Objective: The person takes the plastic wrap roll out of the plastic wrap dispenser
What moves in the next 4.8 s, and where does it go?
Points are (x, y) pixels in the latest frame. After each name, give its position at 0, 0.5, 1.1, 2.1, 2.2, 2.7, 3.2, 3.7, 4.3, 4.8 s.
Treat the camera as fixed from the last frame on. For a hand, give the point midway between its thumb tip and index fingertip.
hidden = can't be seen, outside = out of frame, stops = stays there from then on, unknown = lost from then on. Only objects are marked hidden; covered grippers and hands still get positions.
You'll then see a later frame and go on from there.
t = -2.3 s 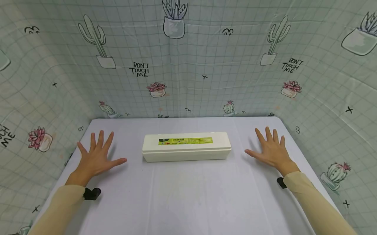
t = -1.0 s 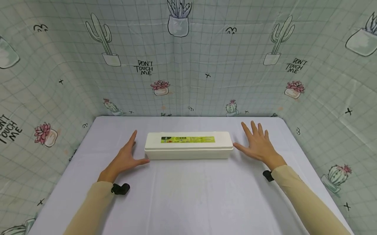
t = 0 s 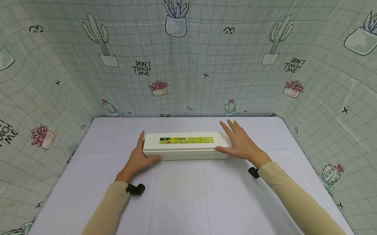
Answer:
right hand: (219, 134) (213, 140) (212, 142) (213, 141) (212, 141) (209, 141) (210, 141) (210, 139) (212, 139) (214, 139)

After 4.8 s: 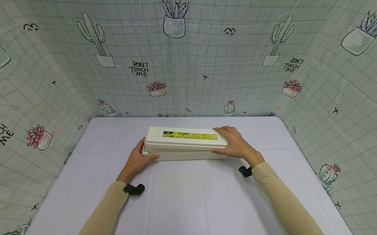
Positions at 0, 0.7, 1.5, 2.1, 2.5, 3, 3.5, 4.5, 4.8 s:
white dispenser lid with green label: (191, 138) (196, 137) (204, 135) (212, 134) (219, 133) (228, 132) (238, 133) (250, 135) (252, 136)
right hand: (213, 140) (218, 140) (227, 141) (235, 140) (241, 140) (249, 141) (258, 144) (270, 149) (272, 150)

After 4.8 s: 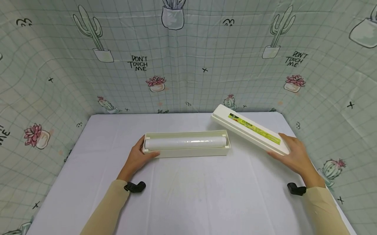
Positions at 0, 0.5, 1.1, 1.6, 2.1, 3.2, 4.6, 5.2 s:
white dispenser lid with green label: (253, 129) (256, 129) (261, 130) (262, 130) (264, 131) (269, 131) (275, 132) (276, 130)
right hand: (273, 142) (276, 142) (279, 145) (282, 145) (283, 146) (286, 146) (291, 147) (291, 145)

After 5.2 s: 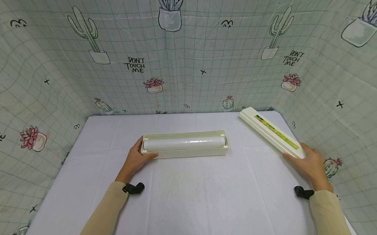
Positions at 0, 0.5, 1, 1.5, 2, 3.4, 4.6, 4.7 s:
right hand: (291, 148) (291, 145) (291, 145) (290, 147) (291, 147) (292, 145) (259, 130) (255, 131)

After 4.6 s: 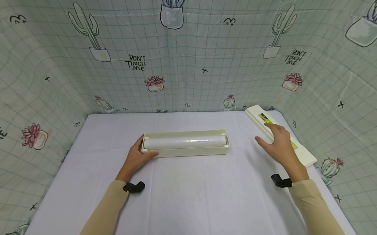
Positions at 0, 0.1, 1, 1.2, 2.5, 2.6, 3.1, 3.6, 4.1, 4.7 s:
right hand: (260, 130) (256, 130) (225, 132) (221, 133) (214, 139) (214, 139) (214, 140) (215, 139) (212, 141) (208, 142)

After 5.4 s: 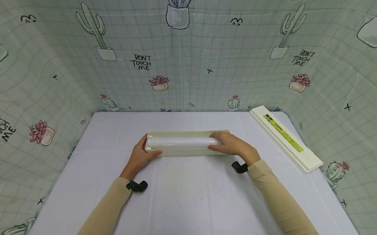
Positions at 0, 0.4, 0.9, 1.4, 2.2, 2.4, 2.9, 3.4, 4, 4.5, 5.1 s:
plastic wrap roll: (188, 142) (188, 142) (189, 141) (189, 139) (195, 136) (196, 135) (201, 133) (205, 131) (208, 129) (212, 129) (217, 128)
right hand: (210, 142) (210, 142) (212, 141) (213, 139) (220, 137) (221, 136) (225, 135) (230, 134) (232, 134) (235, 134) (239, 135)

